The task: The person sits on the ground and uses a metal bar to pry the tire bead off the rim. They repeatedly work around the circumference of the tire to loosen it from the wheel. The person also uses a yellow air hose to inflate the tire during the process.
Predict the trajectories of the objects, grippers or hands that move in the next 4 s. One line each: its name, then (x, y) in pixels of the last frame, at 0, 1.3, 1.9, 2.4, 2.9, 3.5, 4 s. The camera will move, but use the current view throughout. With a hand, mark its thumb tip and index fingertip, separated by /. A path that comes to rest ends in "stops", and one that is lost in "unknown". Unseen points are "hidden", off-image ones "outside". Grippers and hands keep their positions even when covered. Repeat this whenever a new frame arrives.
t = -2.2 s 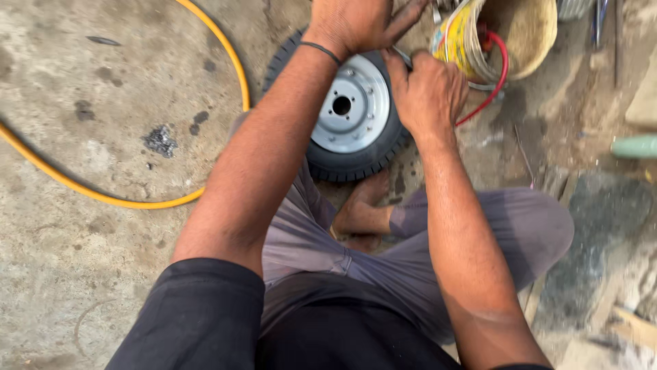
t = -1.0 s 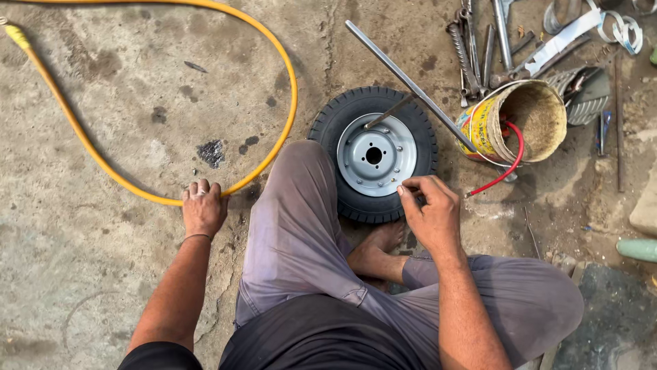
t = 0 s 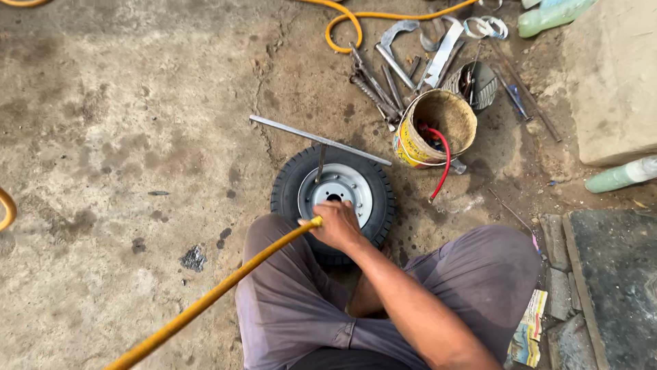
yellow air hose: (210, 298) (352, 261) (397, 299) (384, 326) (384, 337) (383, 337) (383, 342)
left hand: (107, 193)/(106, 198) (363, 258)/(340, 264) (363, 231)/(361, 230) (350, 229)/(349, 224) (355, 226)/(352, 225) (356, 230)/(349, 220) (352, 232)/(349, 228)
right hand: (298, 221)/(316, 221) (509, 186)/(503, 170) (403, 218)/(396, 236) (376, 226)/(380, 242) (363, 229)/(371, 244) (358, 230)/(368, 242) (360, 236)/(369, 245)

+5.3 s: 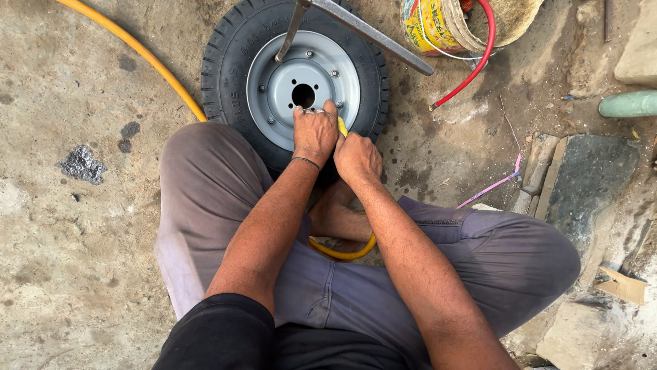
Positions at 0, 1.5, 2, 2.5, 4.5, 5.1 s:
metal T-handle socket wrench: (320, 4) outside outside (314, 24) (381, 23) (373, 62)
yellow air hose: (346, 256) (347, 271) stops
right hand: (339, 137)/(347, 150) (349, 56)/(383, 89) (323, 51)/(340, 80) (322, 53)/(324, 72) (368, 45)/(351, 93) (397, 29)/outside

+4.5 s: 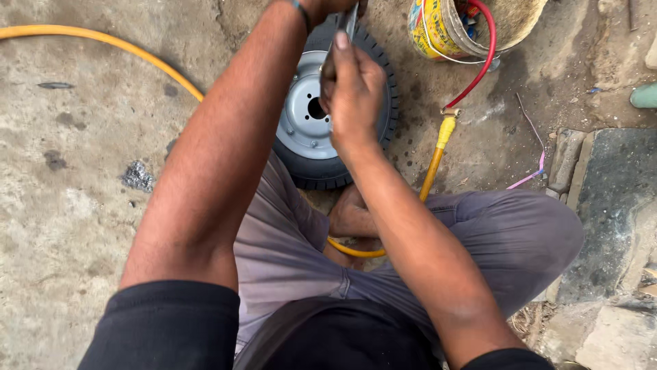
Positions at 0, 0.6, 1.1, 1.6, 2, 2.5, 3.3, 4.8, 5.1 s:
metal T-handle socket wrench: (348, 26) (350, 53) (350, 41) (351, 30) (389, 60) (406, 61) (407, 58) (404, 75) (393, 85)
right hand: (346, 47)/(339, 88) (375, 36)/outside unknown

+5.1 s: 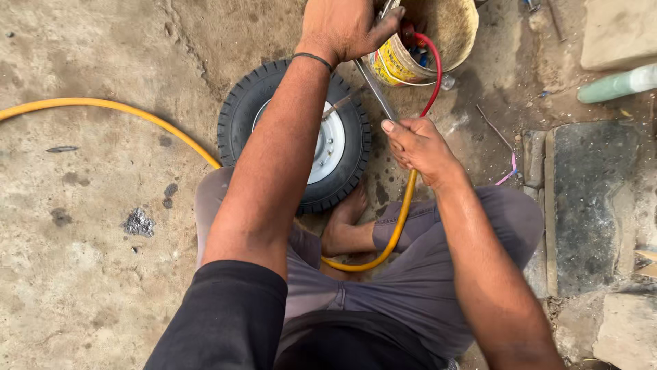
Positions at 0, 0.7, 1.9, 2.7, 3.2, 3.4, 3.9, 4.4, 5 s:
metal T-handle socket wrench: (370, 82) (386, 106) (389, 145) (382, 155) (356, 105) (362, 115) (359, 121) (350, 132) (344, 151)
right hand: (382, 125)/(398, 147) (381, 116)/(390, 114) (349, 180)/(343, 187) (399, 167)/(430, 125) (368, 116)/(410, 111) (371, 125)/(408, 119) (365, 142)/(396, 139) (350, 143)/(365, 140) (345, 157)/(359, 155)

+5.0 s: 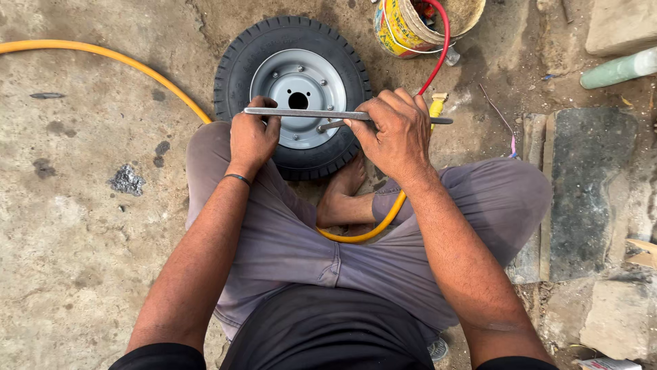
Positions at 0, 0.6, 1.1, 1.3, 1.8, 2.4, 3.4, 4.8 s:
metal T-handle socket wrench: (347, 115) (349, 128) (353, 109) (345, 115) (372, 119) (367, 120) (324, 121) (317, 125)
left hand: (275, 115)/(273, 109) (291, 131)/(283, 130) (315, 5)/(293, 34) (314, 36)/(295, 53) (382, 14)/(366, 19) (308, 125)/(301, 100) (285, 74)/(303, 80) (277, 194)/(271, 150)
right hand: (347, 122)/(362, 120) (347, 143)/(362, 122) (385, 140)/(413, 157) (376, 160)/(410, 168) (380, 163)/(397, 184) (380, 153)/(372, 126) (351, 159)/(352, 155) (329, 138)/(343, 82)

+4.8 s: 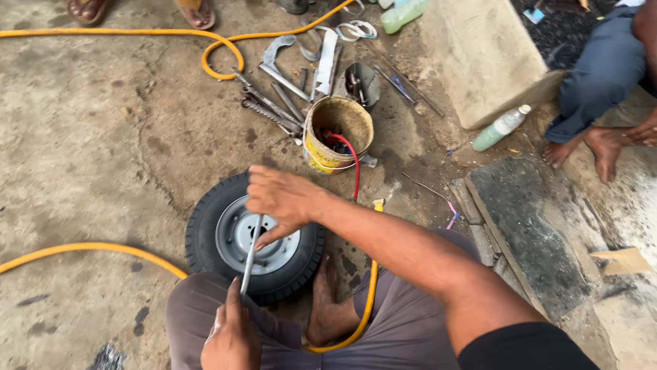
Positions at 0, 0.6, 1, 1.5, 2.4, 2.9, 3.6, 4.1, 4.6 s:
metal T-handle socket wrench: (254, 247) (260, 247) (252, 240) (262, 261) (251, 250) (251, 251) (244, 255) (234, 258) (242, 243)
left hand: (245, 320)/(227, 283) (165, 244)/(151, 236) (168, 228)/(164, 224) (173, 235)/(161, 227) (199, 286)/(190, 279) (160, 285)/(173, 273) (179, 264)/(183, 265) (156, 243)/(156, 248) (155, 217)/(155, 221)
right hand: (260, 253)/(255, 210) (275, 246)/(302, 226) (276, 241)/(301, 225) (281, 261)/(308, 250) (253, 260)/(254, 250) (257, 256)/(256, 247) (264, 246)/(291, 228) (263, 253)/(289, 241) (268, 247)/(292, 242)

